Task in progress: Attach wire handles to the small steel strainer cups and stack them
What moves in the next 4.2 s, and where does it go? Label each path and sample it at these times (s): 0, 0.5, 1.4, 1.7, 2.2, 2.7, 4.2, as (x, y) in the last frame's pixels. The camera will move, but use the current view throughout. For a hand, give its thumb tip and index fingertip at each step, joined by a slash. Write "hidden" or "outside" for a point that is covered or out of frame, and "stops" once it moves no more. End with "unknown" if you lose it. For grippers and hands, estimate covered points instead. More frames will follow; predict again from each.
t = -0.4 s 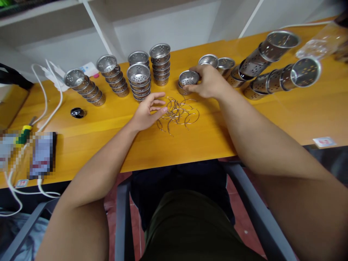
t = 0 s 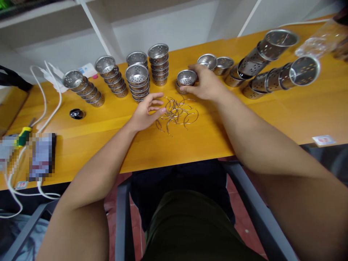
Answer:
small perforated steel strainer cup: (207, 62) (207, 66) (161, 101) (164, 97) (164, 90) (187, 64) (184, 69)
left hand: (164, 112)/(162, 96) (163, 113)/(162, 97) (167, 115)/(164, 91) (165, 113)/(162, 89) (165, 106)/(160, 84) (178, 86)/(172, 59) (181, 88)/(176, 71)
right hand: (177, 88)/(182, 70) (195, 71)/(202, 75) (162, 110)/(169, 105) (164, 95)/(170, 94) (171, 109)/(181, 103) (183, 78)/(183, 76) (190, 64)/(194, 54)

